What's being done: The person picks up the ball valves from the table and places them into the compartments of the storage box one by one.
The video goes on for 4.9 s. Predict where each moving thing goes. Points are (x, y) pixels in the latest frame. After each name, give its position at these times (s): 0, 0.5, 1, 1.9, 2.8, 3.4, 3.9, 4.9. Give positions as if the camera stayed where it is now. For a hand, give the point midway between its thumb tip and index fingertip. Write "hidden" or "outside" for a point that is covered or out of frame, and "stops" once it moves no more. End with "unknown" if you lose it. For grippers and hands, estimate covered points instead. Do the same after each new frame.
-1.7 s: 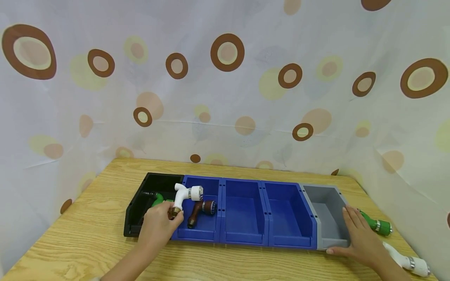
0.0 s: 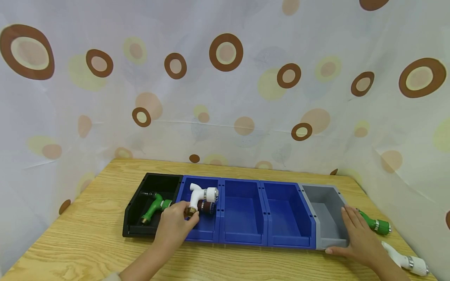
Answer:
white ball valve with brass thread: (200, 195) (206, 195) (214, 194) (229, 193) (238, 197) (242, 199) (243, 200) (241, 205)
left hand: (201, 209) (207, 208) (214, 208) (229, 207) (239, 211) (243, 212) stops

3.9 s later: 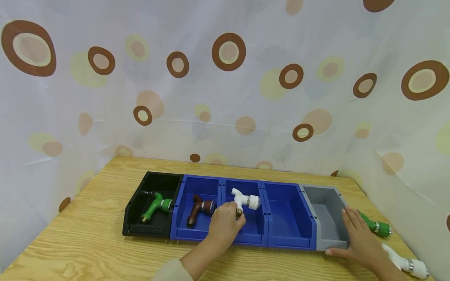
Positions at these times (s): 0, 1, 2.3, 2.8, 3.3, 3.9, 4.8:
white ball valve with brass thread: (243, 201) (241, 205) (241, 207) stops

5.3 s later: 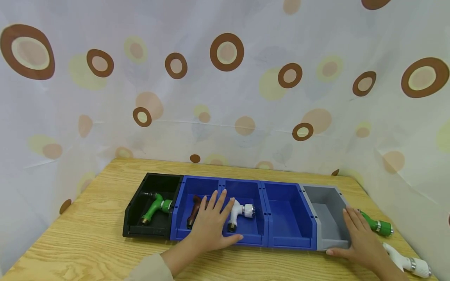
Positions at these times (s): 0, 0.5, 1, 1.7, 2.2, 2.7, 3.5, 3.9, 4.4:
left hand: (243, 214) (235, 213) (227, 212) (217, 211) (208, 212) (200, 212) (185, 212) (177, 211) (167, 211)

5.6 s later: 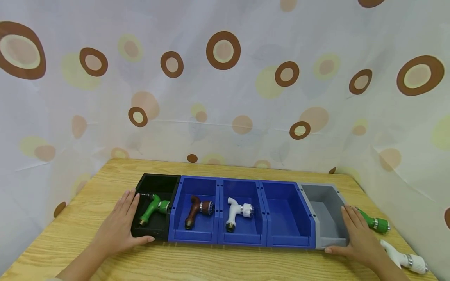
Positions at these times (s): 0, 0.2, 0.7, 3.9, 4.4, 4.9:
green ball valve with silver nozzle: (371, 222) (371, 222) (371, 222) hidden (369, 215) (369, 209)
right hand: (334, 224) (335, 224) (360, 208) unknown

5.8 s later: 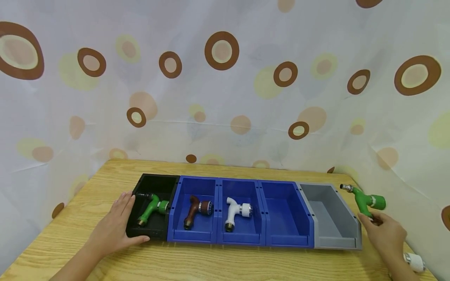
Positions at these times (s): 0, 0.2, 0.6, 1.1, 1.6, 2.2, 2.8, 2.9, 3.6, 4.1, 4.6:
green ball valve with silver nozzle: (364, 200) (362, 200) (358, 199) (349, 196) (339, 194) (328, 193) (317, 194) (315, 194) (303, 195) (293, 197) (287, 198)
right hand: (365, 212) (363, 212) (360, 211) (351, 209) (342, 208) (330, 208) (320, 208) (318, 208) (305, 210) (296, 212) (291, 214)

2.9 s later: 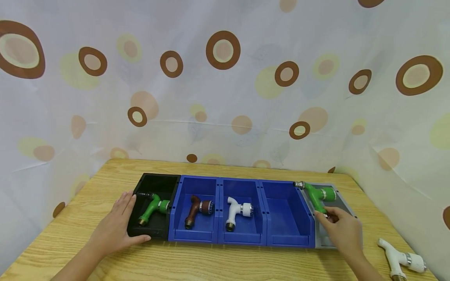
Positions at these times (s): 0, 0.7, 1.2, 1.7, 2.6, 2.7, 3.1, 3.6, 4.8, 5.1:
green ball valve with silver nozzle: (316, 194) (304, 195) (294, 197) (288, 198) (286, 198) (287, 198) (286, 199) (283, 201) (281, 203) (280, 204)
right hand: (319, 208) (306, 210) (297, 212) (292, 214) (293, 212) (293, 212) (292, 214) (286, 215) (281, 217) (280, 216)

